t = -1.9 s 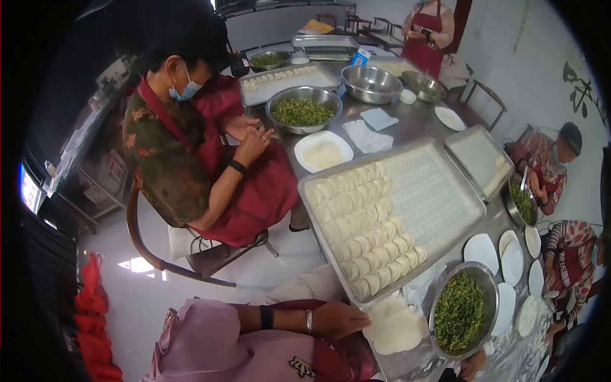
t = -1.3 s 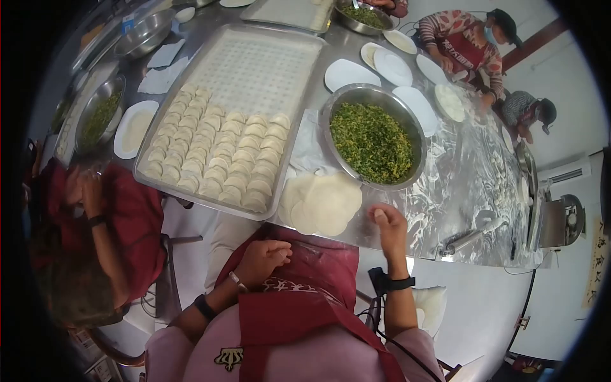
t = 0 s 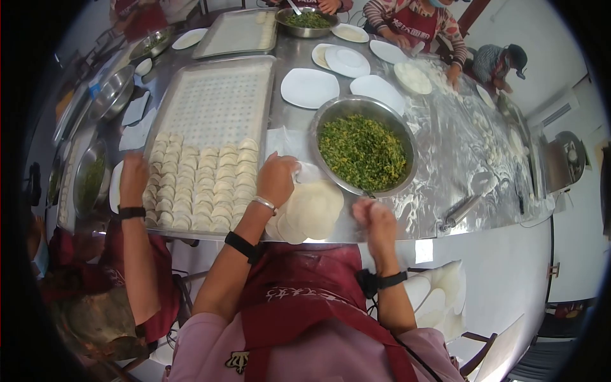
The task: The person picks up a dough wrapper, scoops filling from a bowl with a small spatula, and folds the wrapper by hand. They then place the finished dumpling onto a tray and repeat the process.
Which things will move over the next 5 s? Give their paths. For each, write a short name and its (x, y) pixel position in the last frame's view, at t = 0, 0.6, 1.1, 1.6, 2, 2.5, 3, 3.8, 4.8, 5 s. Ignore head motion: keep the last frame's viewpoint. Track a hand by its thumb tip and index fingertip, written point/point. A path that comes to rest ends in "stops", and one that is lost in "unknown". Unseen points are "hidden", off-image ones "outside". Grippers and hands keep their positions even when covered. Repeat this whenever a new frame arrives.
round dough wrapper (dumpling): hidden hidden hidden hidden hidden hidden (276, 219) (294, 228) (287, 223) (283, 221)
left hand: (289, 171)/(298, 170) (281, 158)/(297, 153) (279, 164)/(291, 164) (287, 169)/(295, 160) (265, 172)/(276, 164) (256, 258)/(261, 255) (265, 222)/(283, 224) (293, 219)/(300, 217) (291, 228)/(293, 213) (284, 223)/(289, 210)
right hand: (375, 203)/(368, 202) (291, 207)/(312, 182) (332, 197)/(329, 190) (316, 172)/(313, 171) (315, 198)/(312, 201) (264, 211)/(262, 202) (291, 212)/(286, 212) (302, 226)/(301, 219) (377, 181)/(372, 190) (380, 192)/(376, 202)

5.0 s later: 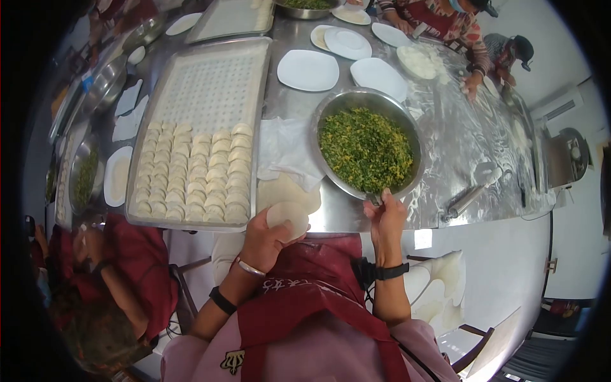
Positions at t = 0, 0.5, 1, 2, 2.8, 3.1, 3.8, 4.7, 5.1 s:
small metal spatula: (374, 200) (374, 200) (362, 193) (377, 159) (371, 154) (373, 150) (362, 162) (368, 164) (372, 155)
round dough wrapper (dumpling): (287, 220) (284, 195) (295, 185) (301, 177) (305, 156) (315, 151) (328, 145) (332, 158) (334, 151)
left hand: (289, 224)/(293, 208) (284, 196)/(291, 187) (299, 190)/(303, 178) (293, 168)/(306, 165) (295, 147)/(307, 141) (304, 139)/(316, 134) (315, 134)/(331, 131) (313, 138)/(336, 142) (306, 126)/(340, 131)
right hand: (387, 188)/(382, 197) (394, 206)/(392, 214) (361, 207)/(366, 179) (385, 151)/(384, 150) (389, 151)/(385, 150) (399, 152)/(394, 148) (377, 170)/(374, 159) (399, 159)/(392, 156) (407, 160)/(400, 156)

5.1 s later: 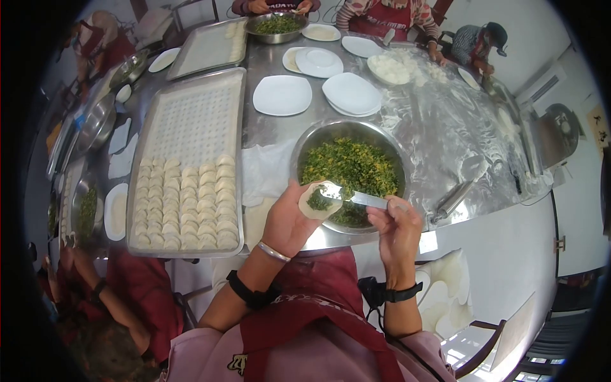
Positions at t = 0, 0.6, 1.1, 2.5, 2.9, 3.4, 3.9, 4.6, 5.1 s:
small metal spatula: (357, 197) (350, 207) (340, 192) (379, 218) hidden hidden hidden hidden hidden
round dough wrapper (dumpling): (321, 201) (317, 192) (318, 187) (307, 210) (313, 213) (313, 223) (299, 221) (294, 202) (296, 208)
left hand: (292, 179)/(325, 180) (278, 174)/(321, 172) (276, 167)/(323, 164) (289, 199)/(308, 191) (299, 204)/(317, 194) (303, 217)/(322, 207) (308, 223)/(311, 203) (286, 212)/(287, 191) (290, 217)/(294, 197)
right hand: (391, 204)/(384, 198) (384, 216)/(377, 211) (366, 233)/(366, 224) (392, 225)/(392, 220) (349, 243)/(349, 227) (323, 230)/(324, 224) (312, 216)/(312, 204) (303, 213)/(305, 199) (306, 215)/(309, 196)

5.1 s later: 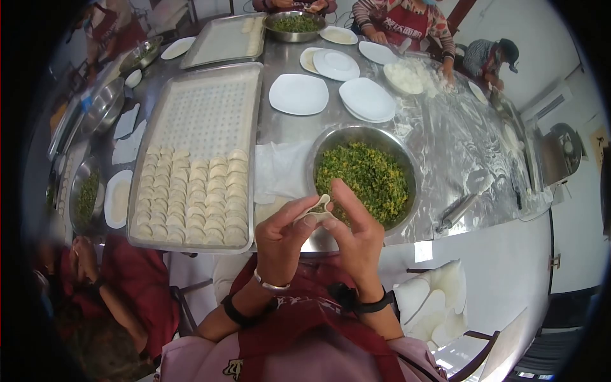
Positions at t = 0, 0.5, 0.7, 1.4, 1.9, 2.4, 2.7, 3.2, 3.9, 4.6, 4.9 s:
round dough wrapper (dumpling): (317, 209) (317, 215) (318, 219) (308, 228) (306, 224) (306, 229) (305, 229) (308, 233) (303, 237) (296, 257) (290, 250)
left hand: (311, 218)/(315, 198) (312, 223)/(316, 205) (312, 226)/(319, 209) (309, 236)/(318, 215) (309, 235)/(308, 209) (308, 239)/(311, 212) (306, 236)/(308, 207) (306, 241)/(303, 203) (301, 238)/(295, 204) (294, 255)/(301, 225) (289, 257)/(295, 232)
right hand: (327, 217)/(331, 199) (322, 224)/(324, 215) (323, 226)/(323, 215) (316, 236)/(314, 224) (315, 230)/(314, 216) (313, 233)/(313, 220) (309, 233)/(306, 217) (304, 236)/(304, 221) (300, 235)/(300, 228) (287, 254)/(287, 248) (279, 253)/(280, 243)

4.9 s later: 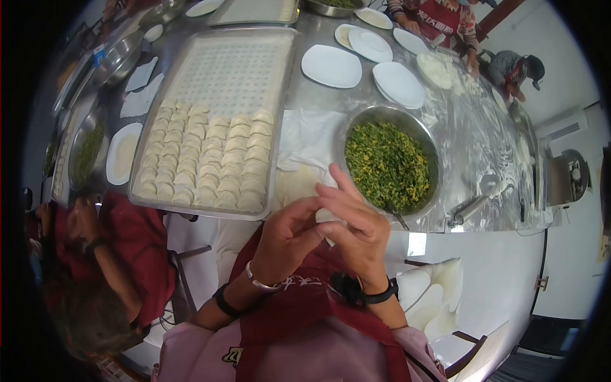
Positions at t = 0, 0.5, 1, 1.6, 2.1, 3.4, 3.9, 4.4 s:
round dough wrapper (dumpling): (327, 222) (313, 234) (308, 270) (306, 278) (311, 280) (309, 270) (312, 280) (315, 287)
left hand: (323, 229)/(331, 202) (317, 243)/(317, 210) (296, 257)/(317, 234) (295, 266)/(316, 240) (297, 264)/(318, 244) (310, 278)/(319, 242) (313, 276)/(324, 257) (314, 276)/(323, 264)
right hand: (317, 224)/(318, 212) (312, 234)/(312, 208) (313, 261)/(308, 238) (317, 263)/(319, 258) (314, 270)/(315, 260) (315, 262)/(314, 258) (314, 266)/(312, 263) (310, 269)/(312, 267)

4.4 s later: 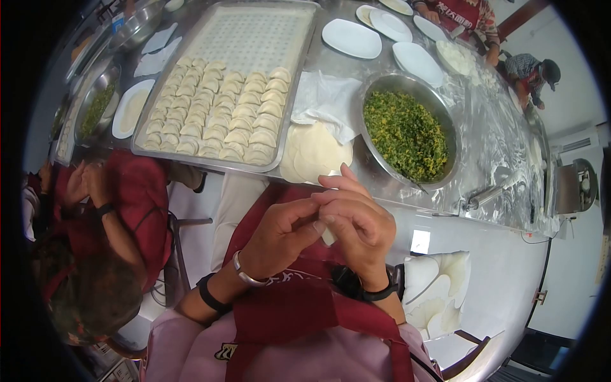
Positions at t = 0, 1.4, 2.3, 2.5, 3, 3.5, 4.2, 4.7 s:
small metal spatula: (420, 187) (420, 187) (420, 187) (420, 187) (420, 187) (420, 187) (415, 185) (431, 167)
round dough wrapper (dumpling): (327, 230) (282, 121) (237, 60) (240, 64) stops
round dough wrapper: hidden hidden hidden hidden hidden hidden (339, 152) (356, 157)
left hand: (325, 226)/(337, 214) (287, 126)/(295, 111) (233, 64)/(242, 55) (237, 66)/(245, 60) (235, 68)/(245, 62) (321, 144)/(328, 131) (325, 148)/(329, 147) (352, 144)/(360, 140)
right hand: (321, 214)/(324, 212) (343, 203)/(347, 180) (353, 196)/(349, 181) (350, 194)/(348, 180) (348, 187)/(348, 174) (335, 179)/(337, 168) (417, 200)/(432, 184) (449, 166)/(448, 163)

